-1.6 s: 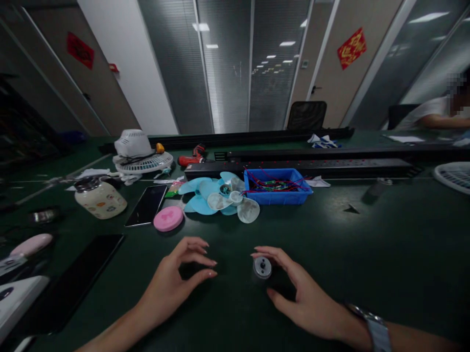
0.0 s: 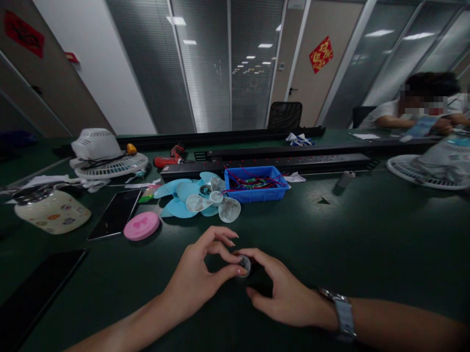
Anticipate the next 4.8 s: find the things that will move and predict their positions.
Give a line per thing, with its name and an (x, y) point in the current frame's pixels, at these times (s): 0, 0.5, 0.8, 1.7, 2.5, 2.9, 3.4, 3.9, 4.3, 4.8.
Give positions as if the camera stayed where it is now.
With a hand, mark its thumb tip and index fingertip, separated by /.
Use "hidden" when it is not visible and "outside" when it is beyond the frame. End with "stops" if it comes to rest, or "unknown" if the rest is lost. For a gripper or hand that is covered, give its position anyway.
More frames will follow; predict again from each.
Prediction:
tiny dark screw: hidden hidden hidden (282, 255) hidden hidden (242, 265) (265, 240) (282, 259) (285, 260)
left hand: (242, 267)/(237, 258) (242, 269)/(241, 234) (246, 288)/(240, 243) (246, 284)/(243, 248) (245, 287)/(250, 259) (246, 287)/(250, 262) (245, 287)/(250, 259) stops
right hand: (253, 293)/(235, 254) (253, 273)/(246, 241) (242, 275)/(234, 258) (291, 267)/(287, 256) (240, 273)/(238, 261) (238, 275)/(237, 263) (242, 281)/(242, 262) (272, 254)/(269, 242) (291, 277)/(286, 262) (291, 274)/(288, 264)

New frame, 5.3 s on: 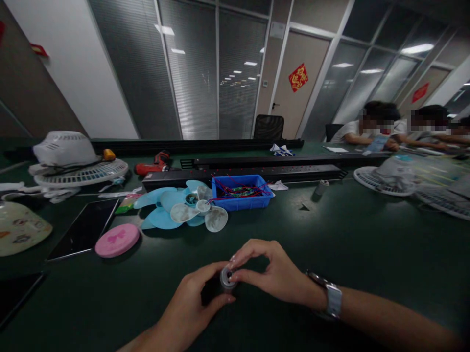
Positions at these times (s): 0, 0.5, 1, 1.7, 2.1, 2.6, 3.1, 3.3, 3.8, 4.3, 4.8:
small silver cylindrical motor: (228, 280) (228, 280) (228, 280) (227, 306) outside outside outside outside outside outside outside
left hand: (232, 297)/(237, 269) (232, 298)/(235, 268) (232, 297)/(235, 270) (240, 332)/(239, 292) outside outside outside outside outside unknown
right hand: (231, 284)/(230, 269) (228, 283)/(228, 276) (231, 291)/(227, 272) (228, 321)/(229, 298) outside unknown

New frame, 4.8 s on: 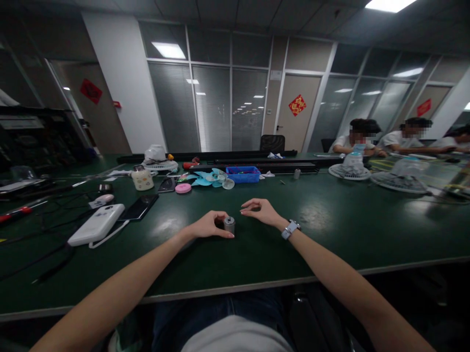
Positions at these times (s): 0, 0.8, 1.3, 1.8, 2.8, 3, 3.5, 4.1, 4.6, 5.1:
right hand: (242, 216)/(240, 209) (229, 219)/(229, 210) (227, 219)/(228, 211) (227, 225)/(222, 211) (248, 223)/(243, 213) (247, 228)/(242, 218) (230, 215)/(227, 214) (228, 222)/(225, 220) (229, 223)/(223, 219) (229, 224)/(228, 221)

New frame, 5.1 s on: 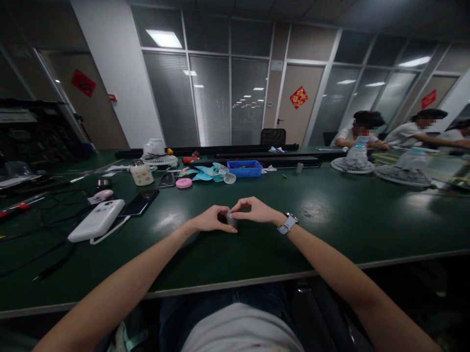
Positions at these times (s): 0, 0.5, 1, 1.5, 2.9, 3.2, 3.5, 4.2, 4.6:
right hand: (233, 219)/(231, 215) (241, 209)/(239, 207) (250, 223)/(246, 215) (232, 212)/(230, 210) (230, 211)/(231, 210) (243, 215)/(241, 212) (245, 221)/(239, 212) (230, 213)/(229, 206) (233, 219)/(230, 204)

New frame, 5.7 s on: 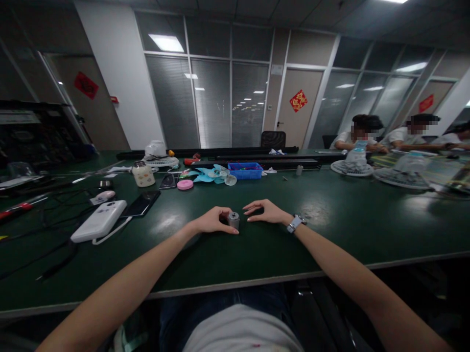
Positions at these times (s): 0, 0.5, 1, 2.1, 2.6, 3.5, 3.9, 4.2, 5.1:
right hand: (250, 223)/(243, 210) (237, 210)/(236, 199) (233, 213)/(231, 204) (244, 213)/(242, 199) (251, 225)/(243, 214) (234, 220)/(228, 207) (234, 217)/(231, 204) (238, 209)/(236, 197) (235, 213)/(233, 201)

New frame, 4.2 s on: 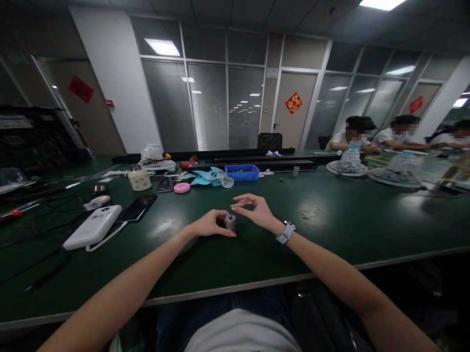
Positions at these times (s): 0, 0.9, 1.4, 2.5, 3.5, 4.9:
left hand: (234, 237)/(237, 224) (234, 236)/(237, 223) (234, 237)/(235, 225) (229, 217)/(230, 210) (225, 210)/(226, 210) (155, 202)/(134, 200)
right hand: (235, 212)/(233, 200) (232, 216)/(230, 204) (231, 214)/(231, 207) (233, 235)/(230, 206) (231, 233)/(227, 210) (233, 229)/(230, 213)

